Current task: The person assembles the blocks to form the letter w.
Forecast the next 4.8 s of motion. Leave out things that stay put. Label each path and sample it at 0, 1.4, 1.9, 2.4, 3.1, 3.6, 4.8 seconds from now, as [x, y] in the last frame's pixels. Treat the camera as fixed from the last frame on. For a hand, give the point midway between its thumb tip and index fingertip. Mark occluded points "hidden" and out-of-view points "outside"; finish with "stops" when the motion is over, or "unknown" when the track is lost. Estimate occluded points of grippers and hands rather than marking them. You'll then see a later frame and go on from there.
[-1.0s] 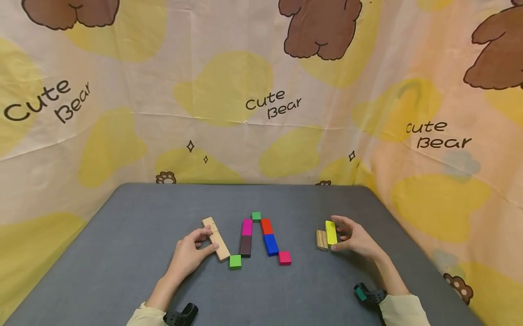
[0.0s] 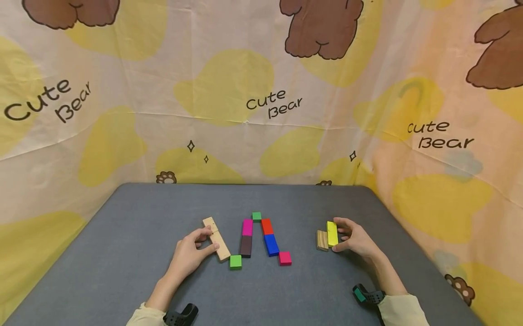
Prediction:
yellow rectangular block: [333, 234] [333, 230] [327, 230] [307, 232] [293, 237] stops
right hand: [330, 234] [332, 229] [325, 229] [305, 231] [291, 236] stops

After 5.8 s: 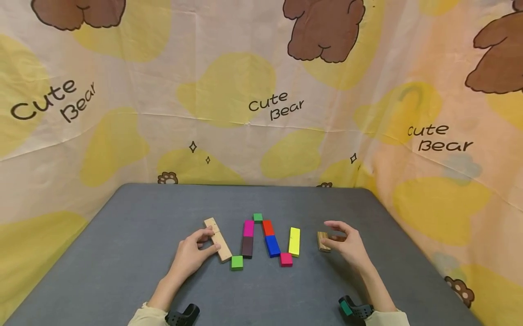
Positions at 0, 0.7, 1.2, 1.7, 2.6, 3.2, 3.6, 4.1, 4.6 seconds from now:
brown striped wooden block: [324, 242] [324, 242] [323, 241] [323, 241] [324, 242] [323, 241] [323, 239] [321, 236] [315, 223]
right hand: [320, 233] [324, 235] [322, 239] [322, 241] [323, 242] [322, 241] [322, 239] [320, 236] [315, 222]

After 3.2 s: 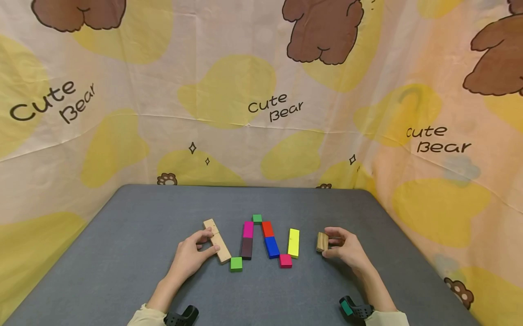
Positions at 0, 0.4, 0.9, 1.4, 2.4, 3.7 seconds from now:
brown striped wooden block: [322, 242] [323, 240] [320, 237] [314, 224] [295, 220] [295, 221]
right hand: [322, 242] [321, 240] [319, 237] [314, 223] [294, 220] [300, 226]

